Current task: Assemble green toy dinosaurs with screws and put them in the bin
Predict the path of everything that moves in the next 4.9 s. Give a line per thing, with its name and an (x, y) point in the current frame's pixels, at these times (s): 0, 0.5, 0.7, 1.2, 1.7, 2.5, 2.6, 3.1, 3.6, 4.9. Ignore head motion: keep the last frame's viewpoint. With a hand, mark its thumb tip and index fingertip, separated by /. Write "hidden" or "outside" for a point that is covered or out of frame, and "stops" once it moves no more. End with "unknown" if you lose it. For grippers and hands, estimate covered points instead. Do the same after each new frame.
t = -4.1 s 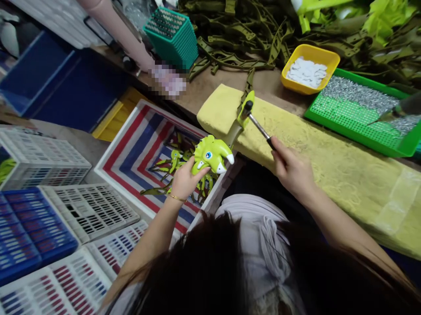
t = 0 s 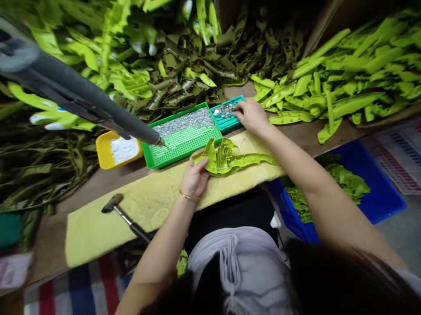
hollow green dinosaur half shell: (230, 159) (215, 156) (214, 156) (219, 155) (219, 158) (239, 185) (228, 180) (224, 161) (212, 160) (216, 157)
long olive plastic spine strip: hidden hidden hidden hidden hidden hidden hidden hidden (35, 216) (124, 191)
left hand: (208, 157)/(204, 151) (204, 157)/(201, 151) (204, 157)/(201, 151) (204, 156)/(201, 150) (203, 156)/(201, 152) (234, 152)/(227, 143) (239, 150)/(232, 142) (169, 179)/(166, 171) (55, 216)/(36, 212) (169, 180)/(187, 168)
right hand: (233, 110)/(234, 110) (222, 140)/(223, 141) (219, 141)/(222, 139) (222, 131)/(222, 131) (233, 152)/(233, 138) (261, 179)/(258, 177) (248, 180)/(247, 178) (237, 177)/(236, 177) (220, 172)/(222, 171) (224, 162)/(220, 158)

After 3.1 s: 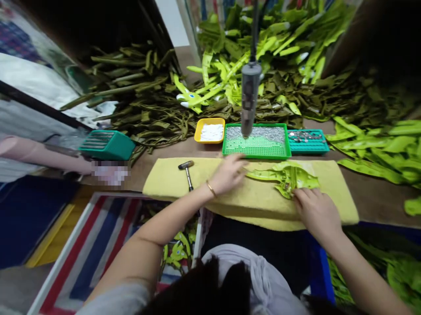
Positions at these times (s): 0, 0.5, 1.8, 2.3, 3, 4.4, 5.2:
hollow green dinosaur half shell: (288, 178) (281, 172) (285, 170) (293, 169) (281, 170) (276, 172) (288, 171)
long olive plastic spine strip: hidden (154, 152) (221, 161) (235, 168) (237, 167) (244, 167) (247, 168)
left hand: (243, 169)/(245, 162) (161, 157)/(155, 149) (248, 170)/(260, 168) (271, 179)/(274, 167) (272, 179)/(276, 171) (232, 163)/(219, 158) (277, 184)/(275, 182)
right hand: (297, 197)/(294, 197) (285, 185)/(288, 184) (291, 178)/(289, 173) (290, 181)/(289, 175) (282, 176)/(278, 170) (282, 177)/(279, 170) (282, 189)/(278, 183)

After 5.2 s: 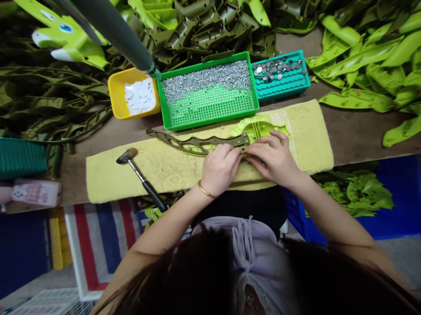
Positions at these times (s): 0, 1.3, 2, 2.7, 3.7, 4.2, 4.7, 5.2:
hollow green dinosaur half shell: (255, 134) (254, 133) (256, 133) (238, 134) (230, 139) (234, 137) (246, 165) (246, 165)
long olive plastic spine strip: (201, 143) (197, 142) (195, 143) (177, 145) (172, 148) (169, 148) (168, 153) (168, 153)
green dinosaur half shell with blue eye: hidden hidden hidden hidden hidden hidden (220, 91) (230, 131)
left hand: (243, 155)/(241, 151) (248, 163)/(250, 152) (252, 150)/(248, 153) (239, 150)/(229, 158) (225, 165)/(226, 155) (220, 164)/(228, 154) unknown
right hand: (249, 159)/(243, 152) (256, 156)/(254, 154) (258, 158)/(257, 156) (242, 161)/(242, 163) outside unknown

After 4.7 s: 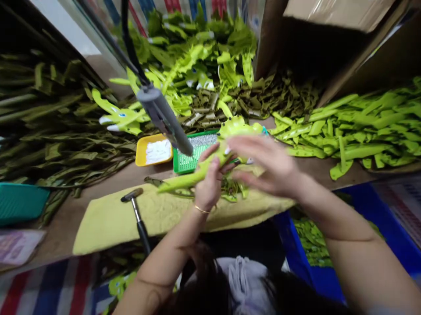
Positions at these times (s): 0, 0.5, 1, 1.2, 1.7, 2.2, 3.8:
long olive plastic spine strip: (181, 191) (181, 191) (181, 191) (181, 191) (165, 178) (167, 194) (173, 188)
green dinosaur half shell with blue eye: (220, 156) (224, 173) (220, 184) (222, 184) (215, 183) (227, 178) (236, 183)
right hand: (228, 179)/(216, 158) (248, 183)/(239, 157) (242, 189)/(231, 169) (241, 190)/(231, 169) (250, 170)/(251, 180) (246, 188)/(238, 169) unknown

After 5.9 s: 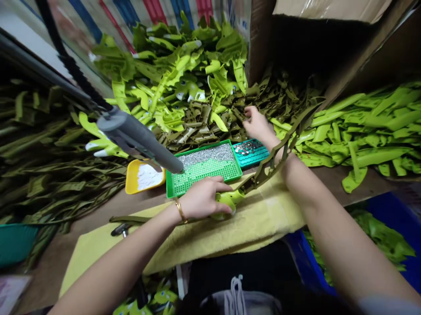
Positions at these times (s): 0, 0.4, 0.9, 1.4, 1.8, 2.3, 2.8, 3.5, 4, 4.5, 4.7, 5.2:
long olive plastic spine strip: (139, 220) (134, 224) (132, 235) (135, 236) (146, 234) (158, 230) (171, 227) (163, 227) (164, 219) stops
green dinosaur half shell with blue eye: (222, 203) (222, 195) (220, 203) (227, 199) (224, 216) (221, 219) (221, 208) (216, 211) (208, 204) (216, 215) stops
long olive plastic spine strip: (283, 149) (272, 139) (284, 127) (299, 132) (304, 138) (278, 154) (278, 155) (280, 158) (280, 157) (274, 159) (271, 162) (270, 163)
short olive plastic connector: hidden (286, 137) (260, 178) (254, 186) (256, 194) (256, 186) (257, 184) hidden hidden hidden hidden hidden
small curved green cover shell: hidden hidden hidden hidden hidden hidden hidden hidden hidden hidden (332, 125) (262, 183)
left hand: (232, 211)/(233, 192) (232, 200)/(232, 185) (244, 196)/(240, 178) (243, 209)/(239, 186) (252, 213)/(239, 199) (259, 193)/(248, 189) (260, 188)/(255, 181) (261, 189)/(260, 169) (257, 191)/(257, 169) (260, 190)/(257, 186) (258, 191)/(258, 188) (263, 192)/(257, 193)

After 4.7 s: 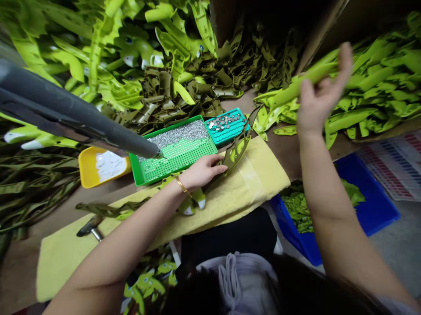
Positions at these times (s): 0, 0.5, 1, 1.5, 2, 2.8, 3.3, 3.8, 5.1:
long olive plastic spine strip: (115, 209) (119, 209) (117, 209) (118, 210) (116, 205) (131, 207) hidden hidden (130, 218)
green dinosaur half shell with blue eye: (184, 198) (186, 199) (183, 200) (185, 201) (179, 204) (184, 206) (186, 206) (195, 198) (190, 208)
long olive plastic spine strip: (243, 136) (242, 136) (243, 134) (242, 137) (245, 139) (248, 141) (252, 144) (264, 125) (251, 133)
small curved green cover shell: (304, 86) (236, 158) (235, 156) (235, 157) (231, 166) (233, 166) (236, 170) (245, 158) (235, 161)
left hand: (230, 168)/(232, 165) (236, 168)/(231, 170) (235, 172)/(229, 170) (232, 171)/(226, 172) (226, 180)/(221, 178) (231, 182)/(222, 179) (237, 187)/(227, 179) (244, 171)/(228, 172) (235, 186)/(221, 177)
right hand: (291, 93)/(303, 63) (234, 167)/(230, 150) (239, 160)/(239, 151) (226, 164)/(234, 170) (254, 131)/(256, 136) (229, 163)/(229, 169) (247, 151)/(252, 165) (249, 148)/(251, 162) (230, 174)/(232, 180)

